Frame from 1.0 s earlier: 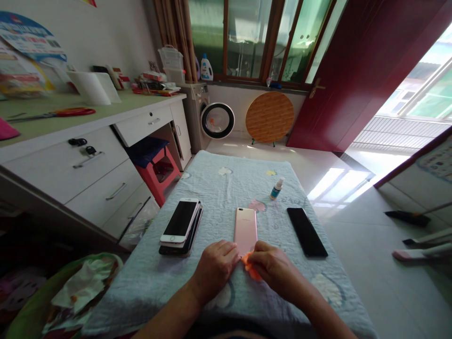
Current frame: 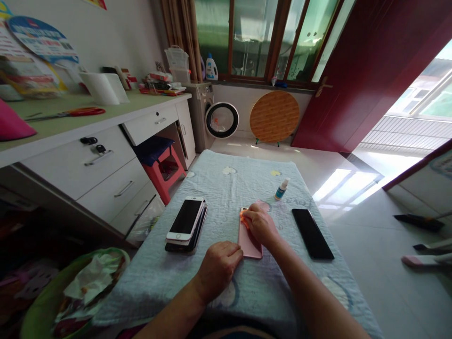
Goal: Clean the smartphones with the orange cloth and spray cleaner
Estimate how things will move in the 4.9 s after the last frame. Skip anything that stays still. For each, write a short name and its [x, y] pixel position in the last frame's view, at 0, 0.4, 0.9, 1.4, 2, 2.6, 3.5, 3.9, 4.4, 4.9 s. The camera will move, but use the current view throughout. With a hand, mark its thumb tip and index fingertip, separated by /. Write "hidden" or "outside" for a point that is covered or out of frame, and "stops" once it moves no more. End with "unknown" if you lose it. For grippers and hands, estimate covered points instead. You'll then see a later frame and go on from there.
orange cloth: [244, 218] [241, 249] [244, 233] [251, 208] [259, 252] [272, 237] [271, 230] [261, 233] [264, 232] [254, 231]
rose-gold smartphone with white front: [250, 234] [250, 234] [250, 234] [250, 234] [250, 234] [251, 233] [247, 221] [244, 222] [247, 227] [248, 236]
left hand: [242, 255]/[242, 260] [242, 252]/[241, 236] [243, 254]/[237, 224] [243, 258]/[247, 248] [243, 255]/[246, 248] [262, 260]/[244, 224] [254, 235]/[241, 217] [234, 225]/[244, 225] [241, 237]/[246, 227] [247, 258]/[247, 234]
right hand: [244, 217]/[241, 221] [243, 252]/[238, 256] [243, 230]/[239, 233] [252, 205]/[249, 210] [261, 248]/[256, 253] [274, 230]/[270, 227] [273, 234]/[269, 228] [266, 239]/[258, 233] [268, 239]/[262, 229] [257, 237]/[250, 232]

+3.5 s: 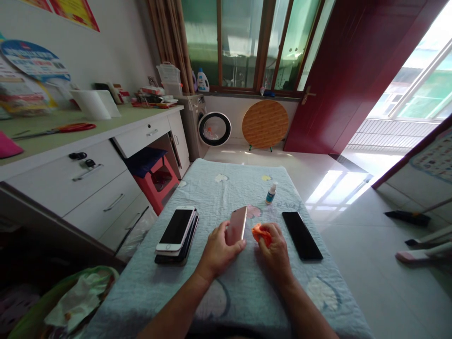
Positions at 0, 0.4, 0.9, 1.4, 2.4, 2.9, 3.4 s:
orange cloth: [261, 234] [251, 238] [254, 237] [244, 237] [240, 222] [226, 245] [242, 267]
rose-gold smartphone with white front: [237, 227] [233, 228] [236, 233] [237, 242] stops
left hand: [243, 241]/[232, 223] [223, 231]/[233, 231] [230, 244]/[236, 233] [236, 264]/[237, 240] [231, 270]/[233, 244] [231, 268]/[225, 228] [231, 269]/[236, 242]
right hand: [262, 238]/[258, 232] [256, 244]/[249, 238] [259, 244]/[252, 234] [246, 242]/[240, 237] [243, 222]/[237, 224] [229, 247]/[227, 254] [245, 270]/[239, 275]

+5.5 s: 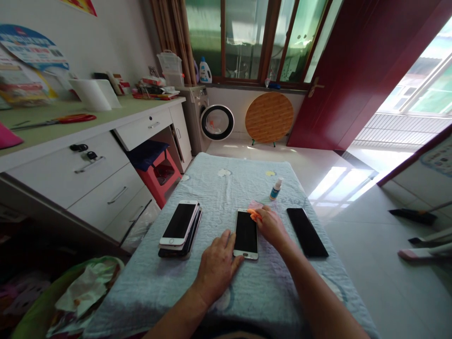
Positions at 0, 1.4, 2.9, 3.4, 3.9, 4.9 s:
orange cloth: hidden [248, 241] [258, 236] [270, 236] stops
rose-gold smartphone with white front: [246, 234] [246, 234] [236, 232] [246, 230] [266, 225] [307, 227]
left hand: [240, 254]/[237, 235] [243, 258]/[239, 240] [232, 239]/[230, 227] [243, 241]/[239, 229] [263, 238]/[262, 227] [229, 242]/[234, 236]

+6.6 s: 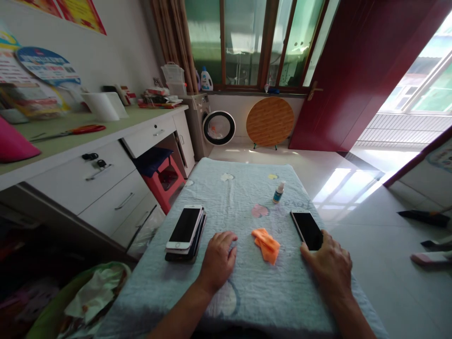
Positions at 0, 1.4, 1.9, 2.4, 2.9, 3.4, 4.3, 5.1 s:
orange cloth: [266, 245] [267, 238] [267, 240] [268, 239] [270, 238] [266, 231] [254, 247] [250, 223]
white smartphone with round home button: [185, 227] [184, 226] [185, 225] [195, 224] [244, 236] [247, 243] stops
left hand: [232, 248]/[239, 241] [185, 237]/[169, 221] [187, 236]/[170, 220] [193, 236]/[175, 217] [244, 252]/[235, 230] [252, 271]/[238, 235] [259, 267]/[242, 239] [255, 268]/[245, 241]
right hand: [305, 242]/[322, 232] [271, 241]/[265, 234] [270, 242]/[264, 236] [271, 242]/[268, 230] [272, 239]/[267, 233] [267, 233]/[262, 228] [254, 250]/[249, 255] [250, 220]/[248, 226]

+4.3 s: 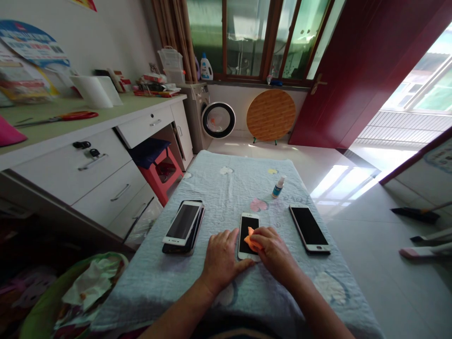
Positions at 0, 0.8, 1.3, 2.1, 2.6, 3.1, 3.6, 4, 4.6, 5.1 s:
orange cloth: [252, 240] [249, 217] [244, 231] [257, 219] [240, 218] [257, 217] [259, 249] [258, 253] [251, 214] [244, 233]
left hand: [257, 260]/[241, 232] [253, 261]/[243, 234] [256, 260]/[240, 239] [254, 262]/[243, 235] [255, 260]/[243, 234] [254, 261]/[243, 236] [256, 259]/[243, 234] [256, 258]/[242, 234] [251, 258]/[245, 240] [246, 256]/[238, 228]
right hand: [253, 243]/[247, 248] [249, 214]/[247, 219] [244, 235]/[240, 240] [257, 218]/[253, 222] [242, 216]/[238, 222] [260, 216]/[255, 217] [259, 252]/[255, 258] [260, 252]/[252, 254] [254, 212]/[249, 216] [245, 233]/[240, 239]

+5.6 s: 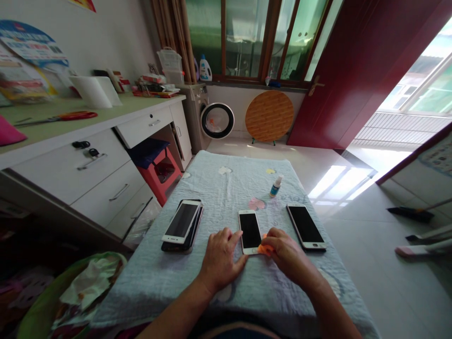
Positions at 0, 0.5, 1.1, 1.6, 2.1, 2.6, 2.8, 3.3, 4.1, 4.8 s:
orange cloth: [266, 248] [249, 250] [263, 248] [262, 241] [264, 239] [251, 247] [250, 234] [240, 212] [249, 228] [266, 242]
left hand: [247, 255]/[243, 233] [244, 256]/[244, 234] [246, 253]/[244, 234] [252, 256]/[244, 237] [252, 254]/[243, 233] [253, 252]/[244, 236] [252, 253]/[244, 235] [251, 253]/[244, 236] [252, 252]/[246, 237] [255, 259]/[245, 243]
right hand: [264, 246]/[260, 254] [248, 250]/[246, 257] [264, 248]/[258, 253] [266, 240]/[259, 233] [266, 237]/[261, 233] [255, 246]/[250, 248] [254, 233]/[250, 238] [242, 209]/[238, 212] [252, 228]/[248, 234] [264, 239]/[262, 240]

